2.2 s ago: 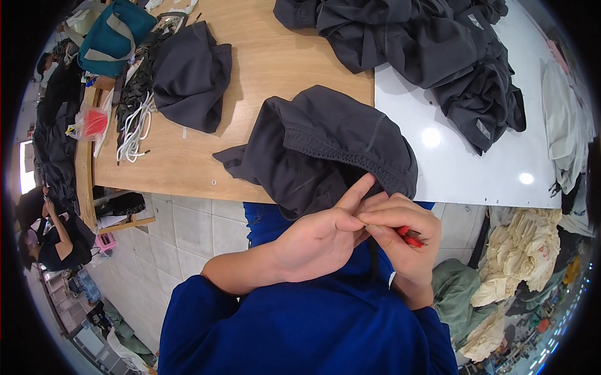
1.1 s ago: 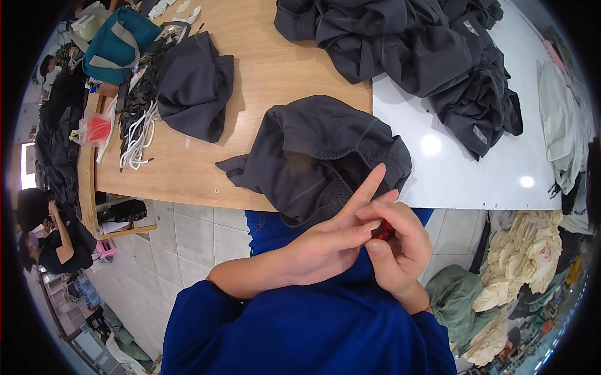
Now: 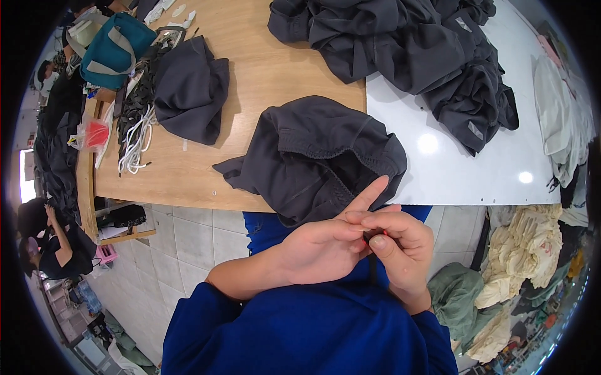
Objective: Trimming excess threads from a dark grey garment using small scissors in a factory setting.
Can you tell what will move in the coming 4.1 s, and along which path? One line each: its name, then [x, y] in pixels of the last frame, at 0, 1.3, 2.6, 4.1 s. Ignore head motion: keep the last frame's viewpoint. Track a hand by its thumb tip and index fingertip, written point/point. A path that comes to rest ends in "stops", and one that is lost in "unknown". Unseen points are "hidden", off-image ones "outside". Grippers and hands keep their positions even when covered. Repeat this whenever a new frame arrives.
left hand: [361, 230]/[383, 182] [359, 229]/[382, 182] [359, 232]/[377, 181] [359, 234]/[372, 174]

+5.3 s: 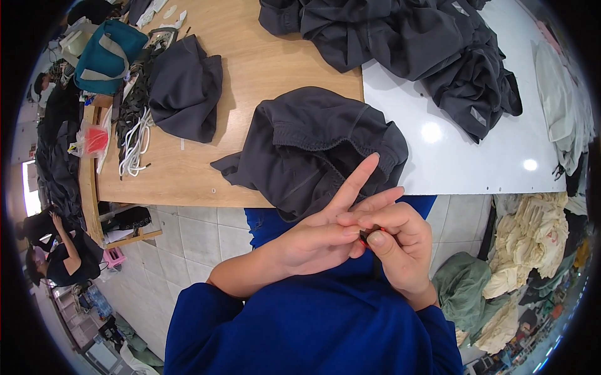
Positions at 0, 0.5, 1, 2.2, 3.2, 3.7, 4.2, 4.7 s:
red thread snips: [373, 232] [374, 232] [371, 239] [379, 224] [436, 193] [408, 177] [406, 174] [406, 172]
left hand: [356, 231]/[371, 164] [359, 228]/[371, 164] [356, 230]/[369, 166] [368, 237]/[361, 155] [314, 179]/[327, 187] [303, 158]/[317, 163] [365, 161]/[366, 136] [365, 146]/[341, 117]
right hand: [369, 236]/[361, 221] [370, 236]/[363, 223] [376, 231]/[368, 220] [367, 239]/[375, 212] [448, 180]/[449, 167] [381, 177]/[402, 153] [394, 175]/[401, 154] [386, 170]/[402, 148]

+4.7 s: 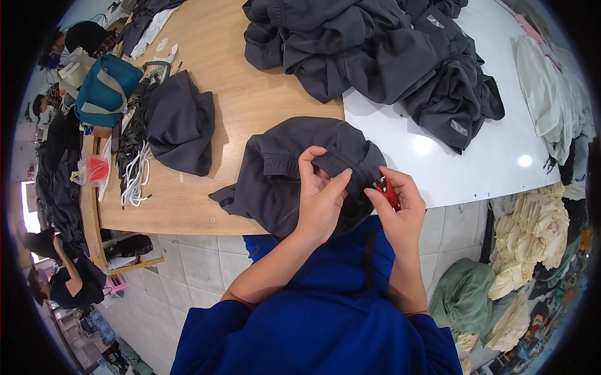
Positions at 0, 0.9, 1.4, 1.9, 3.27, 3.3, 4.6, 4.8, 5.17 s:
dark grey shorts: [305, 171] [305, 172] [298, 178] [293, 176] [299, 183] stops
red thread snips: [388, 192] [384, 200] [360, 202] [347, 222] [369, 209] [371, 208] [343, 212] stops
left hand: [347, 172]/[323, 148] [340, 190]/[307, 150] [291, 222]/[295, 203] [328, 194]/[317, 192] [306, 181]/[323, 181] [306, 183]/[323, 180] [316, 197]/[322, 212] stops
right hand: [368, 193]/[382, 171] [365, 195]/[371, 179] [337, 202]/[340, 197] [325, 224]/[329, 223] [346, 215]/[352, 189] [348, 214]/[354, 187] [339, 219]/[343, 200] stops

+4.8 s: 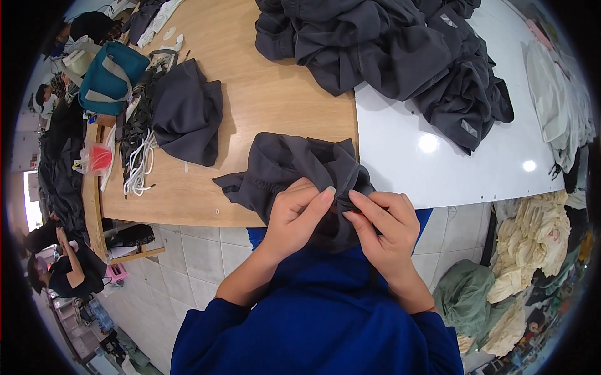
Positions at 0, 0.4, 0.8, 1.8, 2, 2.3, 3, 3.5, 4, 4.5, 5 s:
dark grey shorts: [308, 178] [309, 178] [309, 178] [321, 177] [321, 172] [320, 170] [322, 169] [319, 168] [324, 174] [324, 168] [322, 166]
red thread snips: [355, 208] [355, 213] [352, 206] [411, 191] [382, 213] [391, 196] [383, 208] [390, 202] [404, 191] [423, 178] [379, 207]
left hand: [329, 193]/[330, 207] [330, 194]/[329, 208] [326, 192]/[326, 210] [283, 182]/[292, 187] [308, 190]/[318, 186] [322, 180]/[339, 173] [351, 186]/[360, 167] [351, 187]/[360, 175] [334, 169]/[349, 159] [357, 214]/[351, 197] [345, 208]/[349, 176]
right hand: [350, 214]/[355, 195] [346, 217]/[352, 196] [347, 213]/[354, 194] [390, 190]/[400, 183] [355, 212]/[380, 203] [370, 190]/[386, 188] [354, 203]/[382, 198] [371, 191]/[383, 196] [392, 190]/[401, 187] [422, 165]/[426, 167] [365, 208]/[374, 180]

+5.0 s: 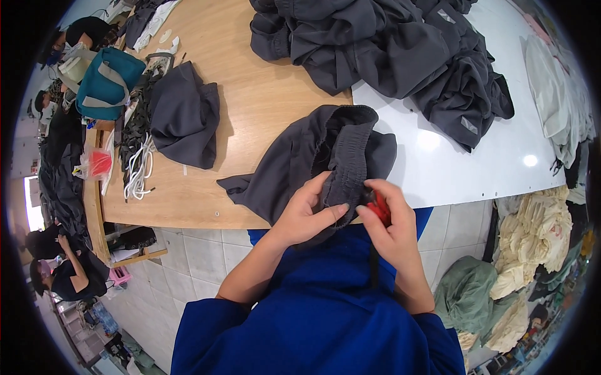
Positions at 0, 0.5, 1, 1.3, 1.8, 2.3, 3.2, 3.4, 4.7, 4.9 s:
red thread snips: [377, 207] [370, 206] [372, 208] [381, 205] [394, 204] [370, 206] [374, 206] [380, 208] [337, 200] [337, 200]
left hand: [343, 209]/[347, 177] [341, 220]/[345, 183] [335, 212]/[343, 187] [334, 205]/[345, 193] [340, 206]/[345, 205] [340, 204]/[342, 209] [325, 197]/[341, 202] [328, 193]/[343, 202] [311, 192]/[315, 199] [312, 194]/[315, 203]
right hand: [364, 208]/[372, 181] [359, 209]/[363, 180] [361, 212]/[363, 184] [369, 208]/[374, 179] [382, 208]/[389, 181] [368, 215]/[369, 196] [369, 214]/[372, 195] [370, 214]/[375, 193] [342, 205]/[338, 189] [343, 205]/[342, 192]

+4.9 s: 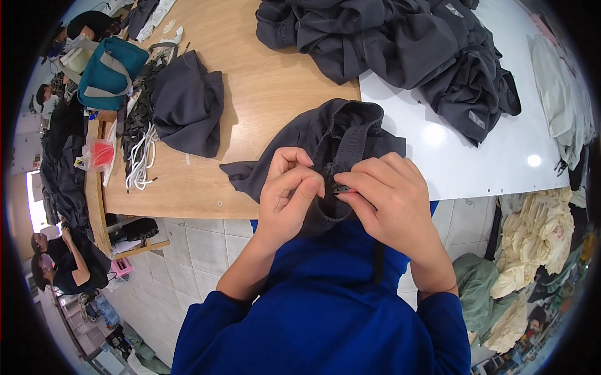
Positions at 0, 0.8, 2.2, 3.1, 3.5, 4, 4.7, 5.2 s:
dark grey shorts: [325, 159] [328, 171] [333, 158] [343, 156] [352, 167] [355, 167] [355, 169] [352, 175]
red thread snips: [344, 189] [399, 181] [384, 202] [414, 141] [416, 164] [375, 192] [379, 191] [433, 165]
left hand: [318, 183]/[320, 192] [258, 184]/[258, 172] [356, 198]/[353, 192] [327, 198]/[324, 184] [328, 171]/[320, 175] [334, 170]/[324, 173] [337, 172]/[330, 175] [321, 176]/[328, 175]
right hand: [349, 196]/[348, 181] [388, 182]/[387, 165] [380, 206]/[387, 187] [399, 133]/[400, 129] [409, 169]/[416, 150] [373, 196]/[379, 178] [377, 193]/[385, 178] [422, 168]/[433, 146]

